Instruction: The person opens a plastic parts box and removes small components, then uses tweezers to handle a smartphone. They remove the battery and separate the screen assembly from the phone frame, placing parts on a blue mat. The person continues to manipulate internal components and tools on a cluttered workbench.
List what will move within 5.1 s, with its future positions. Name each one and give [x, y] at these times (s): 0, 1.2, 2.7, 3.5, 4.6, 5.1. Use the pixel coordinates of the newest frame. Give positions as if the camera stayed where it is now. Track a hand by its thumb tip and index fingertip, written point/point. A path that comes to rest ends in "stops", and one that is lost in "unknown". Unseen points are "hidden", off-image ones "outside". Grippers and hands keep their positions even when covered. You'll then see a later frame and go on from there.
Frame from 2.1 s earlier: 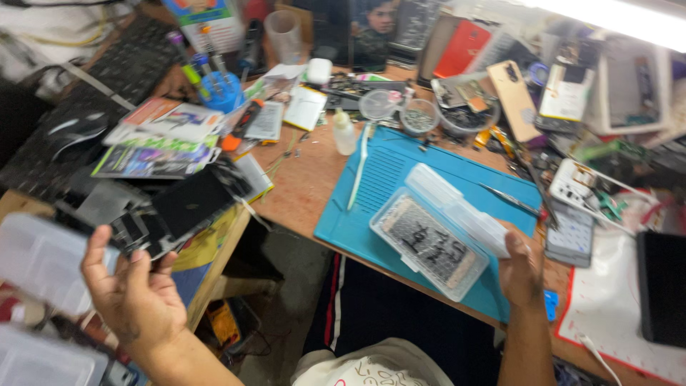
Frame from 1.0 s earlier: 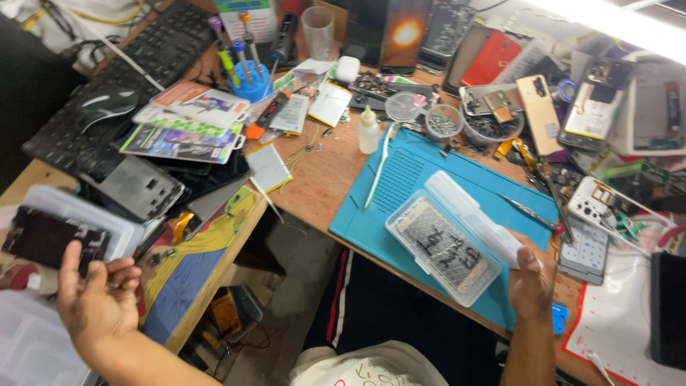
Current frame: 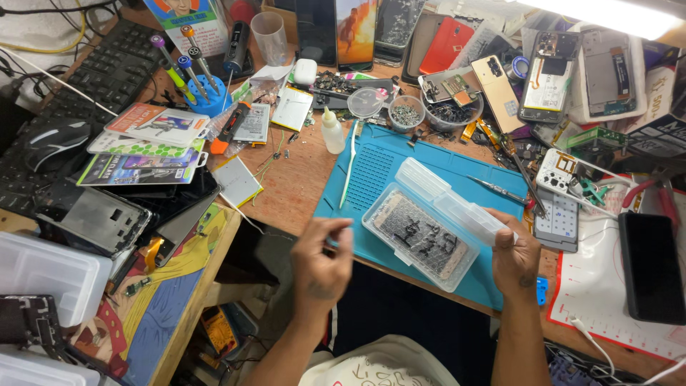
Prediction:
clear hinged plastic parts box: [431, 225] [442, 230] [449, 231] [503, 237] [534, 241] [531, 242]
bubble-wrapped screen with black writing: [421, 236] [441, 240] [455, 236] [374, 189] [413, 223] [421, 214]
opened smartphone body: hidden hidden hidden [483, 248] [513, 253] [509, 254]
left hand: [345, 232]/[347, 223] [403, 212]/[392, 206] [419, 216]/[403, 201] [321, 188]/[307, 167] [384, 209]/[362, 177] [478, 213]/[477, 200]
right hand: [507, 235]/[483, 215] [511, 248]/[480, 225] [526, 245]/[494, 223] [622, 272]/[578, 241] [666, 297]/[618, 256] [654, 293]/[607, 251]

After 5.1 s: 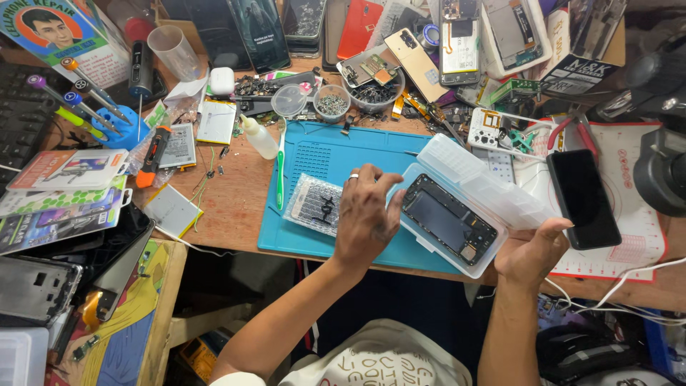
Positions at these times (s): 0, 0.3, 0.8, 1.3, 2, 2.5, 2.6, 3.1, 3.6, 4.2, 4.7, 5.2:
clear hinged plastic parts box: [465, 204] [483, 205] [476, 189] [500, 206] [508, 199] [506, 204] [508, 204] [515, 206] [515, 205] [506, 205] [507, 204] [520, 204]
bubble-wrapped screen with black writing: [319, 207] [319, 207] [319, 207] [319, 207] [364, 217] [388, 234] stops
opened smartphone body: [449, 220] [459, 222] [453, 214] [482, 229] [480, 218] [481, 226] [482, 225] [488, 227] [484, 220] [476, 222] [477, 224] [488, 225]
black L-shaped phone board cover: hidden hidden hidden hidden hidden hidden hidden hidden [480, 191] [341, 146] [333, 159] [343, 157]
left hand: [402, 190]/[398, 178] [405, 200]/[404, 187] [402, 199]/[401, 187] [428, 208]/[423, 195] [358, 250]/[354, 193] [426, 229]/[413, 212] [443, 206]/[434, 205] [452, 198]/[442, 198] [450, 186]/[442, 189] [312, 154]/[308, 160] [309, 165]/[301, 168] [451, 194]/[451, 195]
right hand: [572, 227]/[532, 196] [603, 223]/[553, 194] [572, 173]/[535, 155] [604, 199]/[574, 184] [609, 225]/[579, 199] [592, 224]/[575, 210] [586, 222]/[578, 213] [559, 253]/[573, 250] [514, 233]/[526, 225] [491, 230]/[500, 223] [503, 230]/[510, 223] [502, 248]/[511, 243]

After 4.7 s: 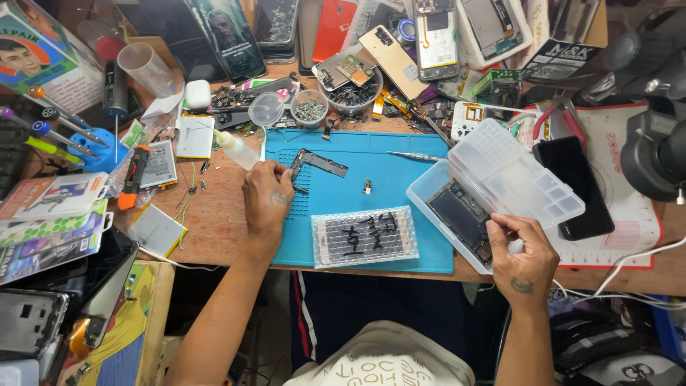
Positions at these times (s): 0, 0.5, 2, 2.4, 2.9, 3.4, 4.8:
clear hinged plastic parts box: [491, 195] [505, 194] [505, 194] [512, 192] [507, 191] [490, 192] [489, 193]
opened smartphone body: [463, 218] [474, 219] [479, 215] [488, 203] [478, 180] [351, 151] [343, 175]
black L-shaped phone board cover: [316, 162] [295, 170] stops
left hand: [291, 170]/[284, 173] [434, 190]/[434, 190] [454, 172]/[449, 179] [455, 161]/[453, 173] [437, 141]/[435, 149] [302, 131]/[305, 138] [305, 156]/[303, 158]
right hand: [488, 223]/[496, 214] [489, 240]/[497, 235] [501, 244]/[510, 239] [524, 242]/[535, 239] [483, 259]/[499, 252] [471, 262]/[484, 258] [468, 263]/[479, 260]

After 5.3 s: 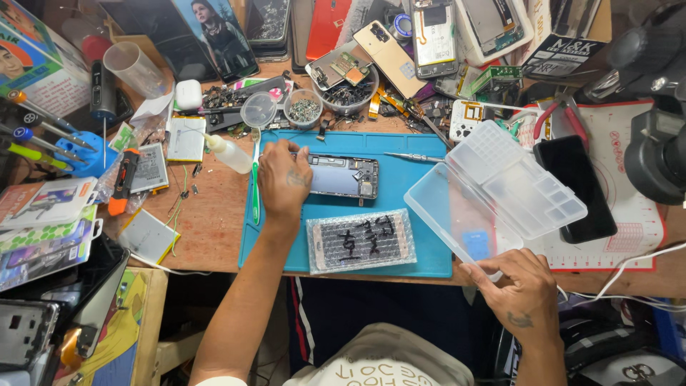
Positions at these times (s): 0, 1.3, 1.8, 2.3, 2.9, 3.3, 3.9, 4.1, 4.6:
clear hinged plastic parts box: [488, 197] [499, 187] [494, 176] [458, 168] [439, 195] [429, 209] [491, 180] [499, 155] [485, 161]
left hand: [306, 149]/[297, 152] [416, 191]/[414, 189] [418, 171]/[397, 142] [387, 180]/[381, 170] [375, 199]/[375, 171] [361, 205]/[369, 172] [390, 176]/[397, 156] [408, 167]/[410, 145] [396, 159]/[400, 149]
right hand: [466, 269]/[479, 269] [543, 229]/[565, 199] [554, 195]/[565, 172] [491, 175]/[513, 124] [470, 207]/[474, 196] [451, 199]/[447, 188] [501, 193]/[520, 168] [539, 207]/[530, 160] [543, 207]/[518, 166]

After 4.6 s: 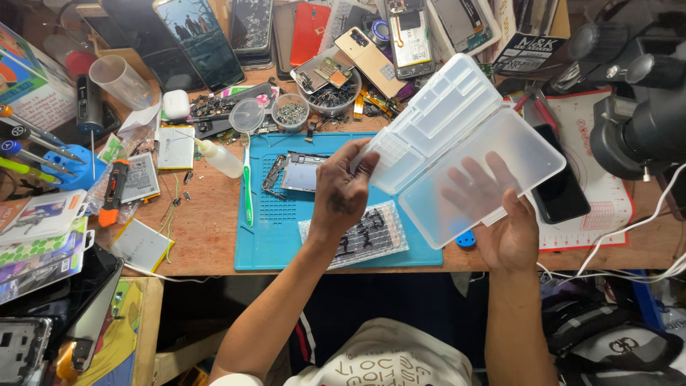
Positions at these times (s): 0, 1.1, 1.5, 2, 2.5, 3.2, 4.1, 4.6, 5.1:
clear hinged plastic parts box: [459, 150] [446, 178] [374, 181] [2, 271] outside outside outside outside outside
left hand: [376, 153]/[379, 143] [431, 239]/[394, 183] [370, 243]/[316, 198] [90, 315]/[49, 299] [96, 298]/[80, 284] [136, 295]/[133, 284] [338, 171]/[338, 165] [349, 174]/[347, 175] [317, 136]/[314, 132]
right hand: [513, 190]/[489, 155] [436, 203]/[462, 166] [364, 217]/[392, 165] [135, 264]/[130, 227] outside/[3, 192] outside [397, 178]/[394, 170] [383, 178]/[386, 174] [334, 137]/[337, 134]

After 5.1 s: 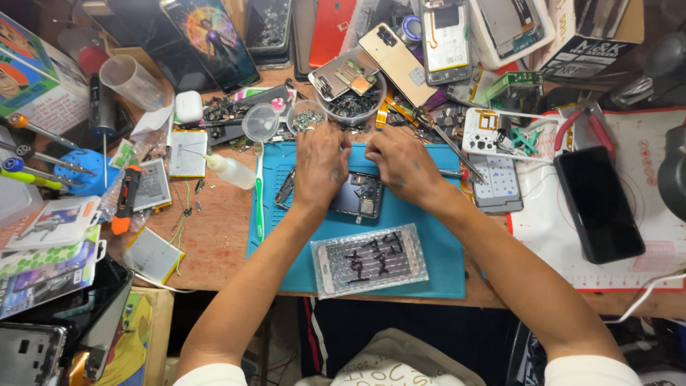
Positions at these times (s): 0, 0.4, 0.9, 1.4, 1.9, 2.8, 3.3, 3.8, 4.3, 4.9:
left hand: [349, 150]/[346, 147] [346, 154]/[349, 149] [403, 214]/[410, 211] [401, 216]/[406, 214] [419, 206]/[419, 195] [417, 209]/[412, 196] [407, 188]/[405, 187] [380, 193]/[380, 189] [403, 207]/[404, 198] [401, 198]/[405, 194]
right hand: [367, 153]/[371, 150] [378, 152]/[372, 146] [434, 221]/[436, 210] [475, 214]/[491, 220] [425, 210]/[425, 191] [424, 201]/[420, 187] [416, 205]/[414, 198] [423, 199]/[422, 198] [427, 212]/[424, 192] [430, 212]/[420, 202]

